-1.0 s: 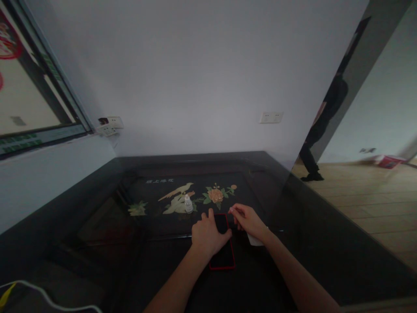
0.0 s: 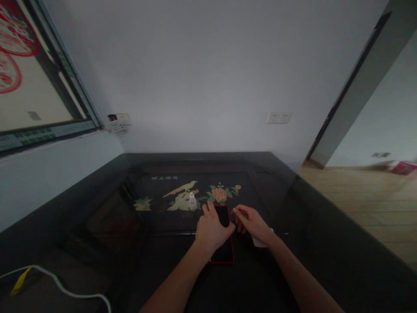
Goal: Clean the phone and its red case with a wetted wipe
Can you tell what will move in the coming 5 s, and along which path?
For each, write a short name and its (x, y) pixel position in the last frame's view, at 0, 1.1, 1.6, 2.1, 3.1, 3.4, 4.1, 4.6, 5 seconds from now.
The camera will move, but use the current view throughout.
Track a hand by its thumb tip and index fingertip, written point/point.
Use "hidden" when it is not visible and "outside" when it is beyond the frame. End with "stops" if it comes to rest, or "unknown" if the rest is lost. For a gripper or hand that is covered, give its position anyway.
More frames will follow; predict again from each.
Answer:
black smartphone: (222, 235) (229, 229) (230, 223) (230, 225) (231, 231) (224, 230) hidden hidden hidden
red phone case: (222, 236) (229, 230) (230, 224) (230, 226) (226, 233) (219, 232) (223, 230) (222, 225) (223, 225)
left hand: (231, 221)/(215, 206) (219, 203)/(226, 204) (215, 202)/(219, 195) (212, 200)/(218, 201) (218, 200)/(230, 199) (225, 205)/(230, 200) (238, 220)/(229, 206) stops
right hand: (233, 210)/(233, 217) (232, 209)/(228, 211) (229, 217)/(224, 213) (229, 218)/(223, 213) (232, 223)/(225, 226) (227, 222)/(221, 222) (236, 214)/(228, 216) (236, 220)/(226, 216) (234, 221)/(225, 215)

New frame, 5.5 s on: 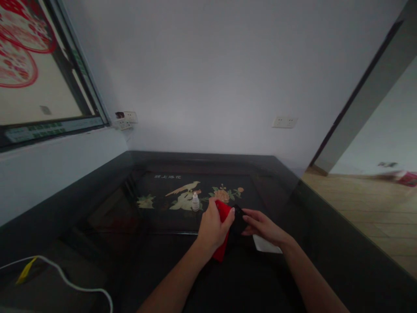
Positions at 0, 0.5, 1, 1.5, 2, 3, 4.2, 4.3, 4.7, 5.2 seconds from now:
black smartphone: (235, 228) (238, 230) (239, 232) (248, 232) (245, 233) (249, 239) (247, 243) (247, 243) (247, 244) (243, 243)
red phone case: (222, 230) (217, 229) (217, 238) stops
left hand: (233, 211)/(223, 203) (212, 195)/(226, 204) (227, 216)/(218, 206) (223, 220)/(220, 214) (234, 214)/(233, 203) (257, 277)/(245, 202) (253, 281)/(253, 215) (253, 280)/(253, 215) (252, 279)/(253, 216) (253, 280)/(251, 221)
right hand: (240, 218)/(234, 214) (243, 206)/(242, 210) (242, 206)/(241, 210) (245, 204)/(243, 204) (242, 205)/(238, 206) (238, 208)/(234, 217) (243, 219)/(241, 217) (243, 218)/(241, 218) (244, 216)/(244, 219) (244, 211)/(244, 216)

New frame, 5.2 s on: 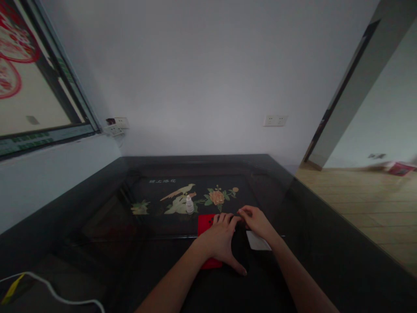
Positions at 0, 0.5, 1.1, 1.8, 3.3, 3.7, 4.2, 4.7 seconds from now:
small clear bottle: (190, 205) (190, 205) (190, 205) (189, 203) (222, 220) stops
white spray cap with tube: (188, 197) (188, 197) (188, 197) (189, 197) (231, 214) stops
left hand: (247, 279)/(245, 221) (246, 278)/(244, 220) (244, 274)/(241, 216) (196, 206)/(186, 195) (229, 223)/(224, 220) stops
right hand: (239, 210)/(239, 216) (237, 211)/(238, 216) (237, 210)/(240, 217) (237, 208)/(239, 220) (230, 215)/(230, 215) stops

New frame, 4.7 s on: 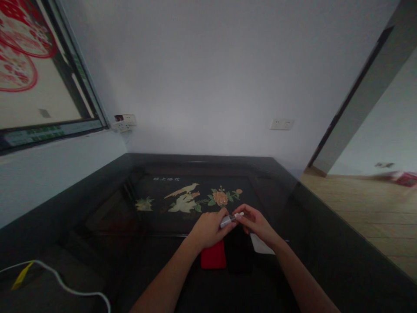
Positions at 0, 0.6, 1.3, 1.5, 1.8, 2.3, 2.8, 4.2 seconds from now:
small clear bottle: (226, 222) (225, 220) (200, 200) (197, 202) (196, 204) (196, 206) (196, 206) (222, 216)
white spray cap with tube: (238, 215) (240, 212) (252, 202) (250, 203) (255, 211) (258, 221) (257, 218) (250, 203)
left hand: (235, 225)/(229, 221) (233, 222)/(227, 220) (205, 200)/(201, 198) (201, 204)/(196, 200) (198, 206)/(194, 203) (198, 207)/(193, 204) (201, 209)/(193, 204) (229, 223)/(224, 214)
right hand: (236, 217)/(236, 216) (238, 216)/(237, 212) (252, 201)/(248, 199) (254, 199)/(247, 195) (253, 207)/(248, 206) (253, 218)/(252, 222) (253, 213)/(250, 216) (252, 202)/(249, 201)

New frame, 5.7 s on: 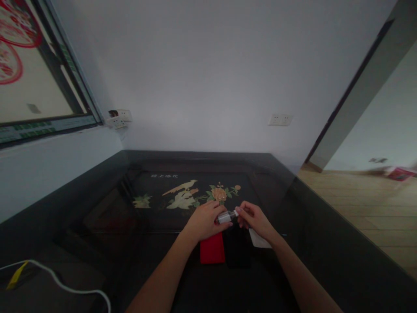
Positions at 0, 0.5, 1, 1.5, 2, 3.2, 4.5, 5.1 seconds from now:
small clear bottle: (224, 217) (224, 217) (227, 222) (225, 217) (225, 215) (225, 213) (192, 200) (192, 201)
white spray cap with tube: (237, 212) (237, 211) (239, 217) (237, 212) (235, 210) (235, 208) (191, 195) (191, 195)
left hand: (231, 225)/(227, 216) (231, 223)/(225, 217) (234, 230)/(228, 220) (231, 224)/(226, 217) (231, 221)/(226, 215) (231, 221)/(225, 214) (197, 203)/(191, 199) (194, 189)/(191, 198)
right hand: (236, 210)/(239, 215) (236, 212)/(234, 211) (237, 209)/(239, 223) (237, 212)/(235, 211) (239, 208)/(234, 207) (235, 211)/(234, 208) (239, 209)/(237, 212) (246, 212)/(247, 214)

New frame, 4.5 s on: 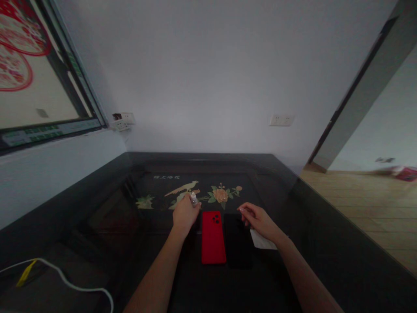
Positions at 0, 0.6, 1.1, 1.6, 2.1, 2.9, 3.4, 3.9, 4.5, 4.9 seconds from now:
red phone case: (213, 237) (213, 237) (213, 237) (220, 228) (223, 218) (223, 225) (220, 221) (216, 223) (223, 225) (220, 220)
white wipe: (263, 240) (263, 240) (265, 240) (243, 204) (226, 224) (236, 201) (227, 255) (240, 201) (226, 212) (227, 267)
left hand: (198, 204)/(193, 200) (196, 190)/(192, 199) (206, 223)/(202, 224) (217, 211)/(217, 203) (217, 205)/(217, 200) (221, 207)/(222, 203) (214, 203)/(217, 201) (223, 201)/(230, 212) (217, 198)/(233, 209) (212, 197)/(229, 205)
right hand: (240, 209)/(239, 213) (247, 213)/(248, 215) (262, 242)/(259, 230) (245, 204)/(244, 205) (225, 227)/(221, 227) (242, 204)/(240, 202) (234, 256)/(231, 252) (242, 203)/(243, 202) (230, 218)/(227, 216) (233, 270)/(228, 262)

